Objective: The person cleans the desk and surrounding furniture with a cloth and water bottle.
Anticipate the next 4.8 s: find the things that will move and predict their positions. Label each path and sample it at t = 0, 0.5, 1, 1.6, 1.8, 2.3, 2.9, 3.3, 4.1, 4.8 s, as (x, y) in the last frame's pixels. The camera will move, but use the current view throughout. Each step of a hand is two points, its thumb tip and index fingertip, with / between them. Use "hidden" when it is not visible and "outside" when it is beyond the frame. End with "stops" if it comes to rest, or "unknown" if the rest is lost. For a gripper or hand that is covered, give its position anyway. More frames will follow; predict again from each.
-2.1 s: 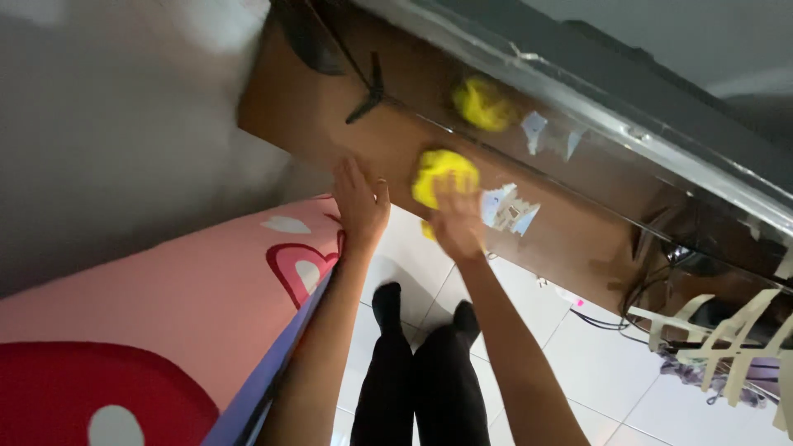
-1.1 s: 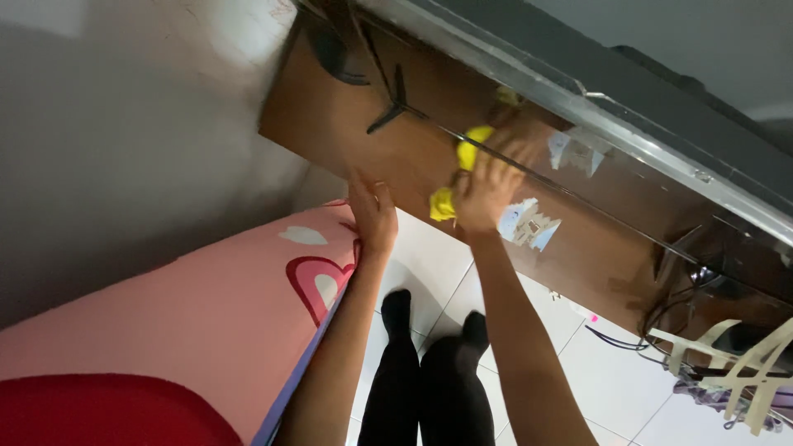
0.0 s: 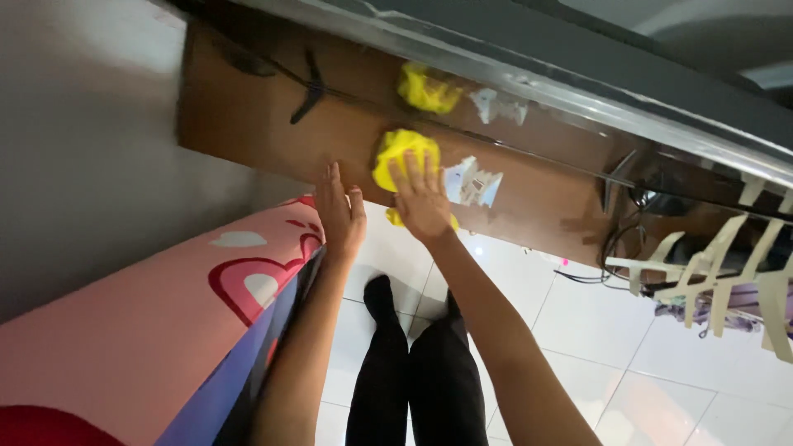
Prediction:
yellow cloth: (408, 167) (544, 207) (468, 190) (485, 205) (497, 205) (547, 240) (558, 231) stops
left hand: (354, 189)/(334, 164) (412, 222)/(406, 190) (433, 232)/(422, 199) (467, 268)/(457, 236) (468, 281)/(456, 250) (481, 317)/(463, 286) (480, 321)/(463, 291) (473, 307)/(463, 283) (464, 245)/(456, 223) (465, 253)/(459, 232)
right hand: (399, 197)/(399, 160) (526, 222)/(551, 198) (462, 220)/(472, 186) (488, 244)/(504, 213) (498, 250)/(499, 219) (569, 281)/(561, 261) (538, 298)/(540, 282) (524, 313)/(529, 297) (485, 240)/(497, 226) (474, 242)/(482, 230)

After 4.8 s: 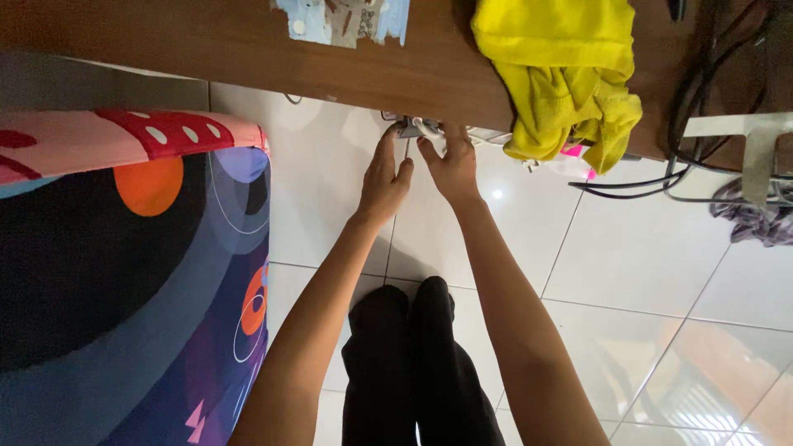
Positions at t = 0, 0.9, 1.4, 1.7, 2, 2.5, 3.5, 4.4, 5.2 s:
clothes iron with white cord: (414, 128) (407, 151) (410, 204) (408, 274) (420, 358) outside hidden hidden hidden
left hand: (408, 163)/(393, 126) (416, 164)/(412, 161) (416, 246)/(414, 229) (415, 308)/(409, 289) (424, 394)/(410, 347) outside unknown
right hand: (422, 141)/(434, 117) (406, 206)/(421, 168) (407, 297)/(429, 251) (414, 384)/(434, 329) outside outside unknown

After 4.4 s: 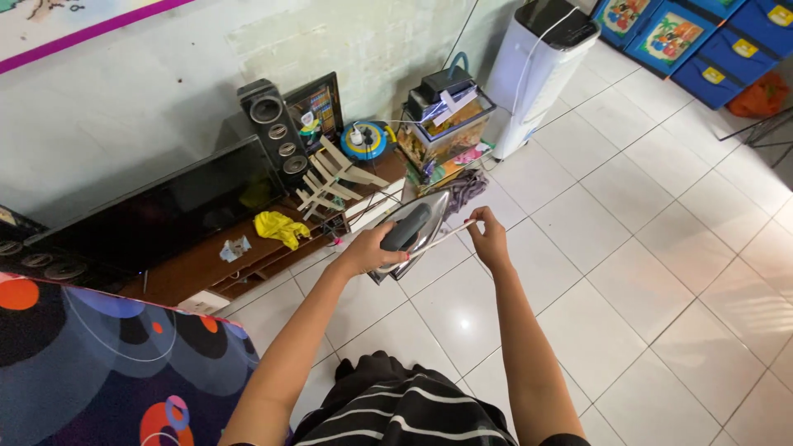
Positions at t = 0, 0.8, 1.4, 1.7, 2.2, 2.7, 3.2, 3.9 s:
clothes iron with white cord: (410, 232) (487, 250) (524, 186) (512, 139) (452, 105) (452, 138) (483, 182) (477, 251)
left hand: (407, 259)/(402, 235) (466, 266)/(479, 237) (517, 211)/(521, 194) (516, 171)/(508, 160) (458, 143)/(446, 119) (459, 176)/(443, 140) (483, 211)/(477, 182) (467, 265)/(482, 241)
right hand: (466, 220)/(472, 219) (574, 173)/(568, 165) (520, 219)/(516, 208) (487, 226)/(476, 231) (482, 240)/(481, 245) (532, 213)/(531, 235) (547, 207)/(555, 234) (549, 201)/(564, 223)

